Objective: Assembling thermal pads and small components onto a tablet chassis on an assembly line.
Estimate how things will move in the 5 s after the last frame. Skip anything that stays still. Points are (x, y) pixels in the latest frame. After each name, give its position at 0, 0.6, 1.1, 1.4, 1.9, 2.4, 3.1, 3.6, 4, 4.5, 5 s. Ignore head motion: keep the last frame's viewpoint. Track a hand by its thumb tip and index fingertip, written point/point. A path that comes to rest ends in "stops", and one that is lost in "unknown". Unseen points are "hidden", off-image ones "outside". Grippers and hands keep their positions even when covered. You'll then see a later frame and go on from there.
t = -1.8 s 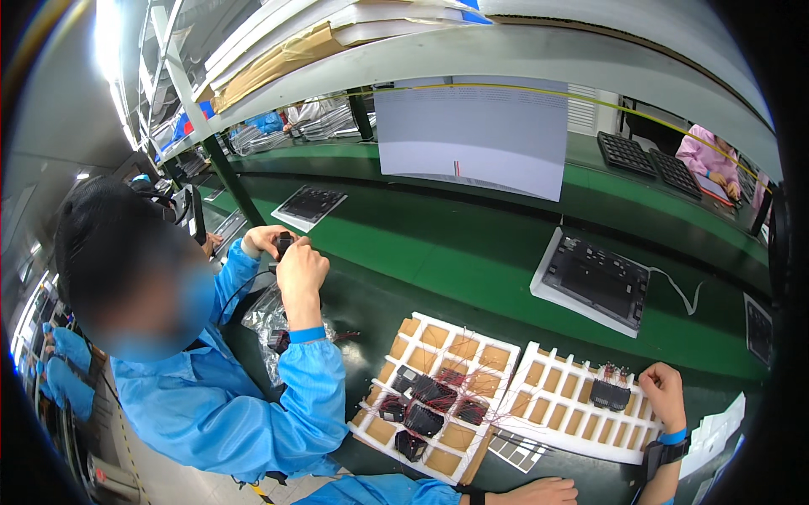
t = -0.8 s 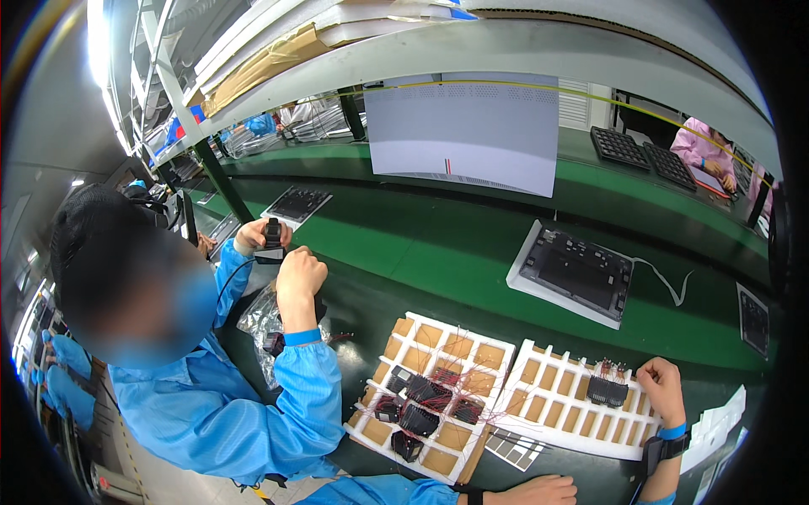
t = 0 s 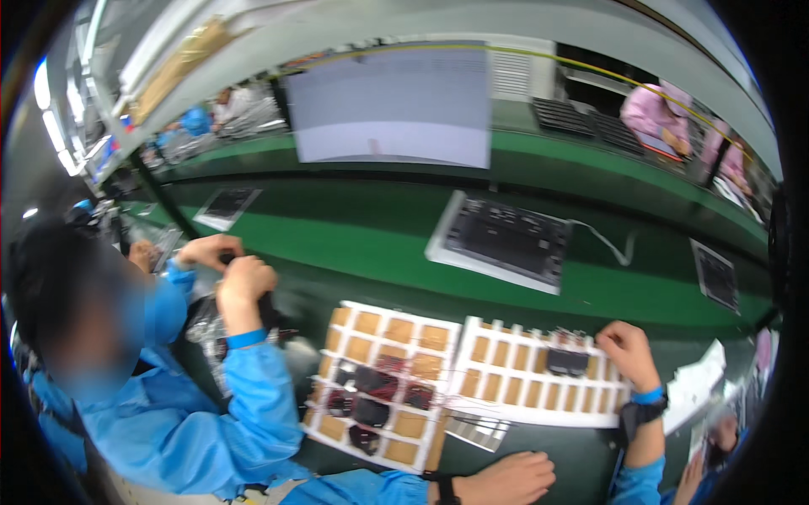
small black wired component: hidden hidden hidden hidden hidden hidden hidden hidden hidden (585, 359) (617, 321)
right hand: (601, 341)/(603, 341) (598, 341)/(600, 342) (601, 338)/(602, 336) (574, 388)/(582, 350) (575, 384)/(577, 352) (576, 381)/(581, 354) (577, 381)/(579, 351) (579, 379)/(581, 350) (579, 378)/(583, 352) (586, 364)/(587, 354) (625, 314)/(613, 306)

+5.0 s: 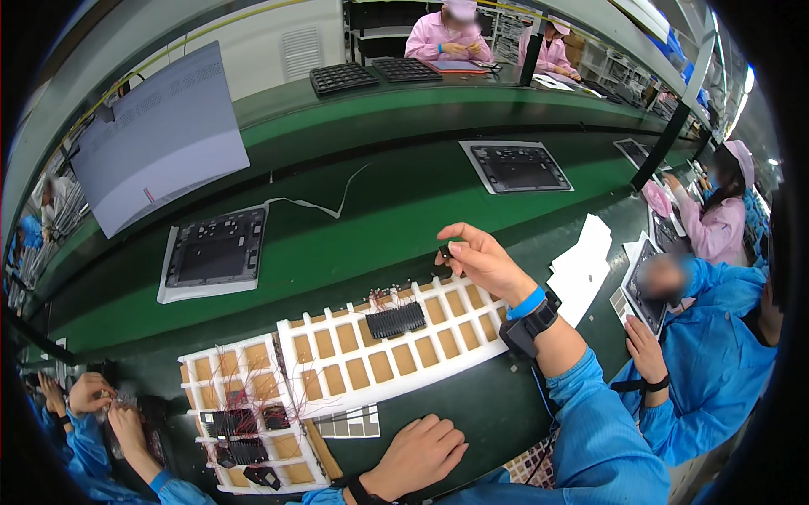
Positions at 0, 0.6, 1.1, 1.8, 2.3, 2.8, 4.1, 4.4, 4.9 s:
small black wired component: (445, 252) (445, 243) (447, 252) (435, 271) (436, 258) (443, 253) (531, 181) (516, 168) (506, 167)
right hand: (449, 243)/(433, 240) (452, 239)/(443, 236) (452, 257)/(449, 250) (437, 275)/(435, 269) (442, 260)/(442, 255) (445, 252)/(451, 253) (531, 182)/(534, 181) (519, 169)/(524, 169) (508, 165)/(513, 163)

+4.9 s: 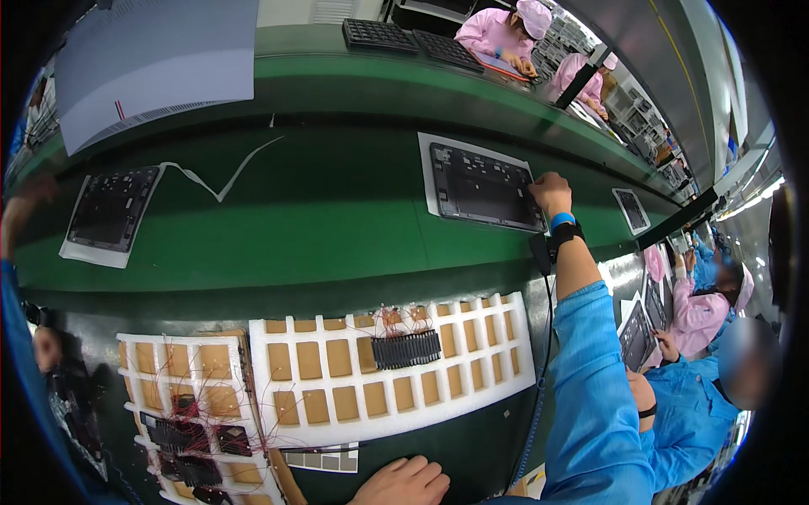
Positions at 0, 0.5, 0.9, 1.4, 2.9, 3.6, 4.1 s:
small black wired component: hidden hidden hidden hidden (210, 305) (474, 232) (507, 214)
left hand: (442, 490)/(436, 488) (442, 491)/(436, 491) (442, 491)/(436, 491) (454, 481)/(444, 480) (450, 475)/(440, 471) (444, 479)/(433, 477) (444, 479)/(433, 477)
right hand: (532, 186)/(536, 184) (526, 184)/(527, 181) (530, 184)/(524, 179) (506, 156)/(499, 141) (196, 285)/(173, 279) (481, 233)/(469, 227) (507, 209)/(504, 213)

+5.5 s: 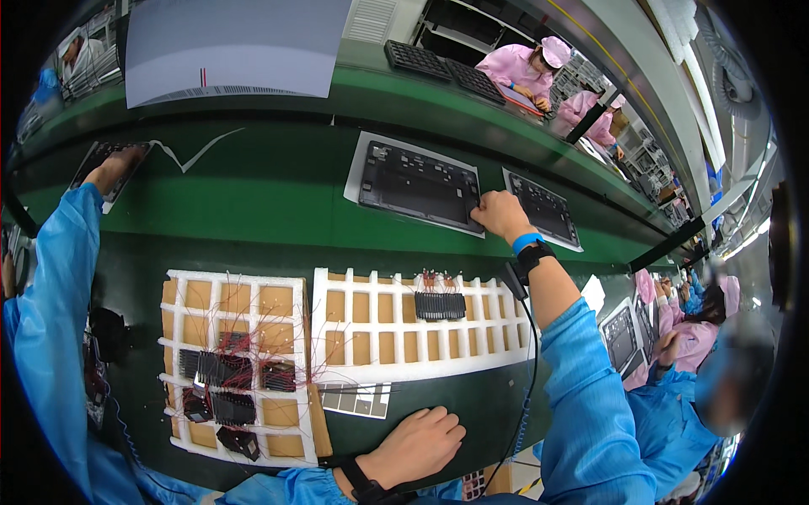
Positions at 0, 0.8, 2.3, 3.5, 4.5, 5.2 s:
small black wired component: hidden hidden hidden hidden (449, 258) (535, 260)
left hand: (458, 444)/(450, 441) (460, 444)/(450, 440) (458, 442)/(449, 439) (259, 435)/(277, 419) (441, 446)/(438, 434) (452, 443)/(445, 440)
right hand: (475, 212)/(482, 211) (470, 197)/(473, 212) (465, 187)/(473, 192) (203, 367)/(208, 353) (465, 244)/(444, 210) (545, 251)/(524, 248)

